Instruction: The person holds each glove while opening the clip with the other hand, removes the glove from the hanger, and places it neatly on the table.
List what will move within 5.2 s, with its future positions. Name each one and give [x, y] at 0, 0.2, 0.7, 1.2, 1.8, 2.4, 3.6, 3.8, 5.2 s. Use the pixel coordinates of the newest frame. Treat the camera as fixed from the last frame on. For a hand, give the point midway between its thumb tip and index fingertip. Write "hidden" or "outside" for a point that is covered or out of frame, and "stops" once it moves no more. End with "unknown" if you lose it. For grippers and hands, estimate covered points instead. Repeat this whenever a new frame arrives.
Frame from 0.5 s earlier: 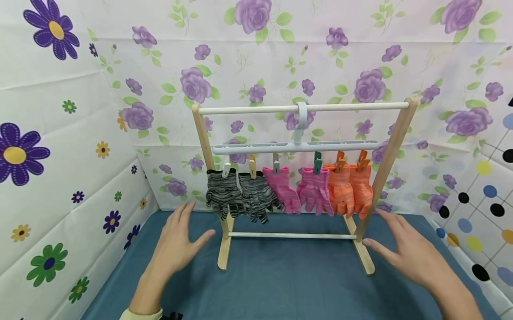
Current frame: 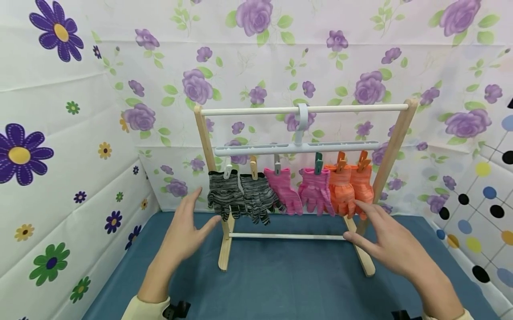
grey and black striped glove: [226, 194] [226, 194] [226, 194] [227, 193] [227, 198] [227, 203] [231, 211] [231, 211] [225, 217]
left hand: [209, 200] [209, 192] [212, 184] [214, 183] [216, 193] [218, 190] [223, 193] [222, 194] [218, 201]
right hand: [343, 215] [335, 212] [312, 204] [284, 196] [255, 191] [237, 182] [227, 170] stops

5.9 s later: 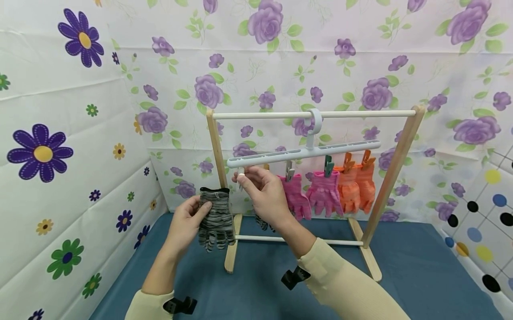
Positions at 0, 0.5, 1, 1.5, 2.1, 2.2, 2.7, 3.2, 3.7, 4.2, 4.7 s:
grey and black striped glove: [216, 218] [214, 218] [212, 214] [205, 211] [199, 207] [196, 209] [183, 217] [180, 223] [183, 227] [185, 230] [185, 234]
left hand: [211, 201] [203, 202] [197, 201] [190, 202] [183, 202] [181, 202] [173, 206] [173, 211] [173, 217] [173, 221] [173, 224]
right hand: [236, 174] [237, 176] [238, 175] [241, 178] [246, 190] [248, 192] [258, 207] [268, 218] [275, 224] [278, 228] [278, 228]

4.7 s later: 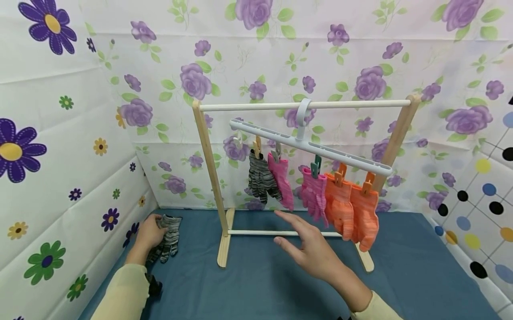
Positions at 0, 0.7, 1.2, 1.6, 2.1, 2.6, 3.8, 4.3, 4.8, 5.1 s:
grey and black striped glove: [168, 237] [156, 247] stops
grey and black striped glove: [262, 177] [262, 177] [262, 177] [262, 177] [262, 177] [262, 177] [262, 177] [263, 180] [259, 185] [260, 190]
left hand: [163, 220] [163, 211] [168, 201] [176, 196] [194, 195] [216, 192] [248, 161] [250, 163] [252, 171] [254, 177]
right hand: [270, 224] [271, 220] [272, 217] [272, 214] [273, 207] [278, 202] [281, 195] [279, 194] [275, 191] [271, 188]

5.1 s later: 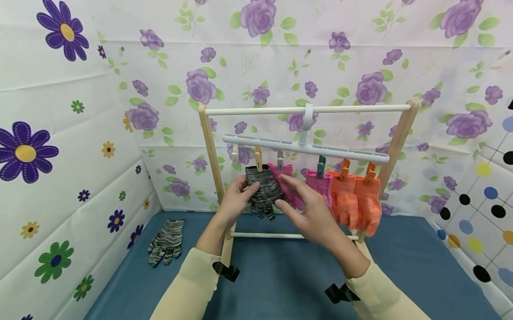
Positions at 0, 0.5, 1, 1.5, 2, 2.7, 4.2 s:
grey and black striped glove: [264, 191] [265, 202] [266, 210] [268, 215] [270, 218] [269, 222] [227, 226]
left hand: [257, 179] [260, 187] [262, 192] [263, 198] [263, 203] [262, 208] [220, 214]
right hand: [275, 189] [268, 181] [261, 172] stops

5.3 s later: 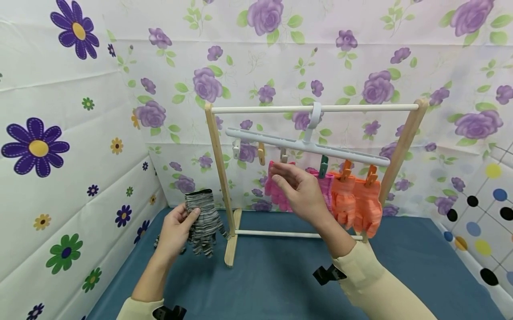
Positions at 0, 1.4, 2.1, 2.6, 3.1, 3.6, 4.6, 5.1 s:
grey and black striped glove: [204, 221] [203, 219] [209, 220] [213, 224] [213, 228] [213, 231] [215, 232] [209, 234]
left hand: [199, 208] [193, 207] [201, 204] [206, 210] [206, 213] [206, 217] [203, 222] [200, 212]
right hand: [269, 171] [279, 190] [284, 200] [291, 205] [294, 211] [295, 216] [302, 217] [304, 213]

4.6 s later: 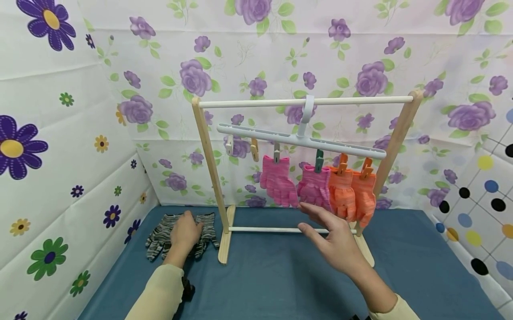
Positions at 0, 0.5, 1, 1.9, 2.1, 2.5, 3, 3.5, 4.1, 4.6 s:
pink glove: [278, 181] [278, 181] [278, 181] [278, 181] [278, 181] [278, 181] [276, 189] [278, 194] [280, 202] [283, 204]
left hand: [196, 220] [192, 210] [192, 201] [228, 195] [242, 192] [255, 182] [266, 175] [272, 177] [273, 182] [274, 185]
right hand: [295, 213] [297, 210] [300, 205] [302, 187] [299, 182] [292, 172] [283, 164] [277, 157] stops

